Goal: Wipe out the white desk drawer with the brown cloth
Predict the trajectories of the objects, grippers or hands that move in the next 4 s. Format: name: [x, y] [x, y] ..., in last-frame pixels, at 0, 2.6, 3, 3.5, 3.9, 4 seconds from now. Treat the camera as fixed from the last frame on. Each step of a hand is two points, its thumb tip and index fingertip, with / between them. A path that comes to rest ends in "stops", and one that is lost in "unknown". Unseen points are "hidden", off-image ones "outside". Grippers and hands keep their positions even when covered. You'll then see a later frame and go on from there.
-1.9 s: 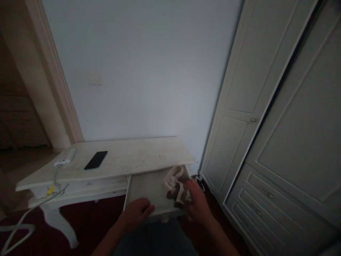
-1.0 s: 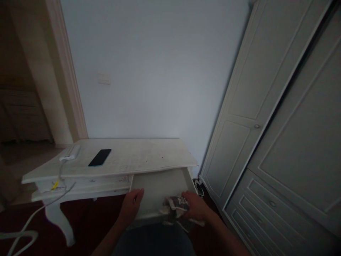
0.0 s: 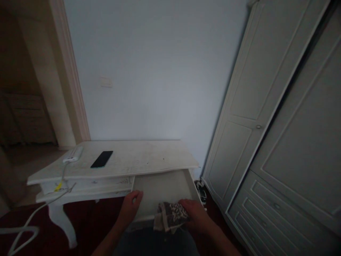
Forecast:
brown patterned cloth: [171, 215] hidden [177, 215] [170, 215] [131, 219] [136, 225]
left hand: [143, 191]/[142, 199] [146, 193]/[139, 205] [145, 194]/[138, 205] [136, 198]/[135, 196] [116, 214]/[120, 210] [116, 214]/[119, 208]

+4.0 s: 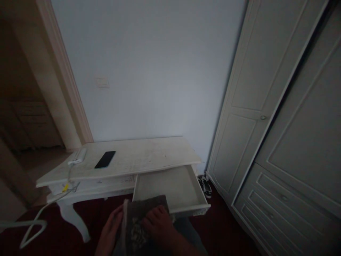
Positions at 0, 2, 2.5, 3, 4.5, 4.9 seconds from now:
brown patterned cloth: [141, 222] [193, 178] hidden hidden [170, 190] [162, 193]
left hand: [121, 213]/[124, 206] [152, 221]/[154, 215] [151, 223]/[153, 217] [150, 224]/[151, 218] [166, 187]/[165, 186] [134, 184]/[141, 182]
right hand: [142, 226]/[143, 224] [192, 177]/[192, 171] unknown

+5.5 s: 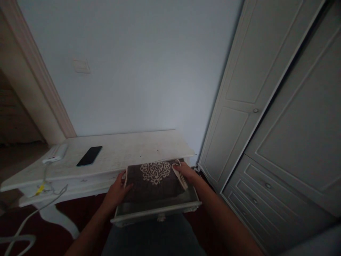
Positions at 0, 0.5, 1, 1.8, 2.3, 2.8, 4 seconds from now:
brown patterned cloth: [155, 181] [155, 190] [155, 192] [156, 186] [155, 186] [155, 185] [165, 185]
left hand: [132, 182]/[129, 171] [138, 186]/[143, 176] [139, 184]/[141, 183] [140, 175]/[142, 175] unknown
right hand: [173, 167]/[172, 169] [171, 182]/[171, 174] [171, 180]/[170, 176] [171, 173]/[167, 172] unknown

